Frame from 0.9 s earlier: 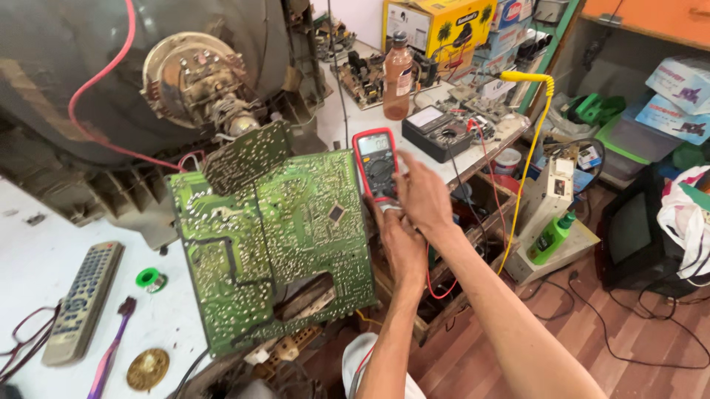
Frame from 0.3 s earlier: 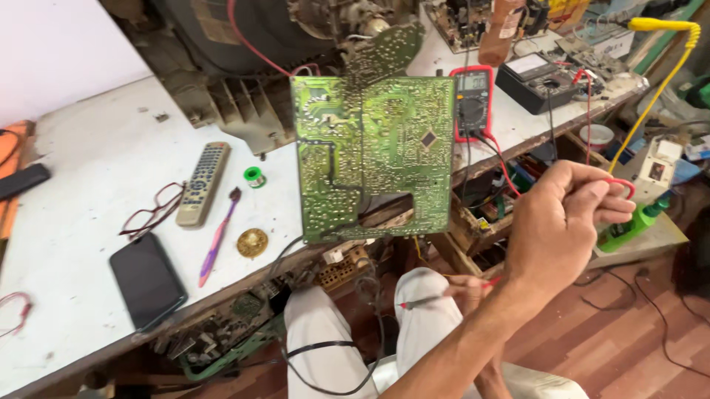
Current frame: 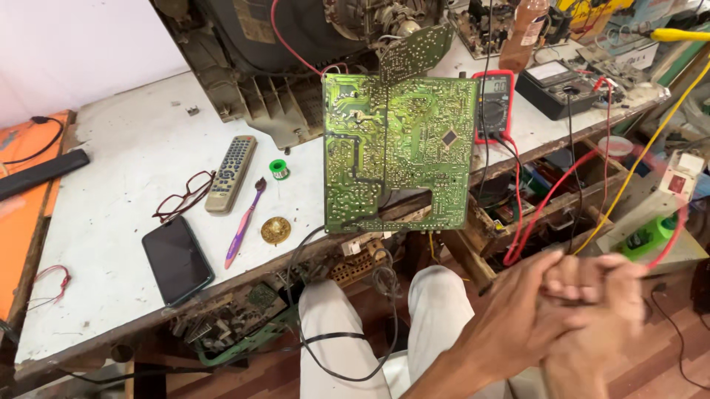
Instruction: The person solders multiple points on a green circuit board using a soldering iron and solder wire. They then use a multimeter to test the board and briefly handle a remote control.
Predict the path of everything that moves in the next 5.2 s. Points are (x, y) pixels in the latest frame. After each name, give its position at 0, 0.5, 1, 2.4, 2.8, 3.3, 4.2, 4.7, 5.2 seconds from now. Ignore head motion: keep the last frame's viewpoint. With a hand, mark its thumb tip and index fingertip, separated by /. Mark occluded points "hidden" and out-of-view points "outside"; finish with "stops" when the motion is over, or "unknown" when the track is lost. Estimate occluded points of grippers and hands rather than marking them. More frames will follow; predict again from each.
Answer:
red and grey multimeter probe with lead: (566, 299) (522, 337) (519, 308) (493, 320) (499, 322) (490, 321) (470, 334) (467, 324) (459, 295)
grey remote control: (231, 173) (231, 173) (231, 173) (231, 162) (234, 150) (295, 274) (359, 341) (352, 341) (343, 325)
left hand: (575, 313)/(548, 250) (514, 346)/(515, 329) (359, 277)/(361, 288) (239, 170)/(230, 164) (245, 161)/(226, 154) (320, 275)/(298, 241) (357, 273)/(369, 302) (352, 272)/(358, 299) (347, 268)/(353, 297)
right hand: (623, 280)/(593, 284) (629, 332)/(599, 315) (520, 302)/(515, 299) (493, 317)/(496, 309) (502, 319)/(506, 312) (496, 318)/(495, 313) (466, 328)/(464, 315) (456, 318)/(458, 300) (450, 283)/(455, 273)

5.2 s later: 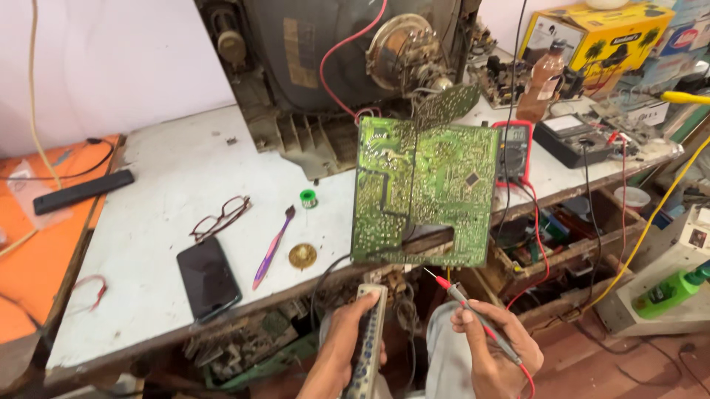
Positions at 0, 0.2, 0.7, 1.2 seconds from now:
red and grey multimeter probe with lead: (479, 320) (479, 272) (458, 218) (427, 193)
grey remote control: (365, 346) (336, 302) (272, 202) (282, 217)
left hand: (371, 291)/(375, 320) (345, 257)/(346, 272) (290, 191)/(264, 196) (278, 208)/(265, 196)
right hand: (470, 309)/(475, 299) (474, 263)/(477, 255) (450, 207)/(456, 200) (419, 186)/(423, 173)

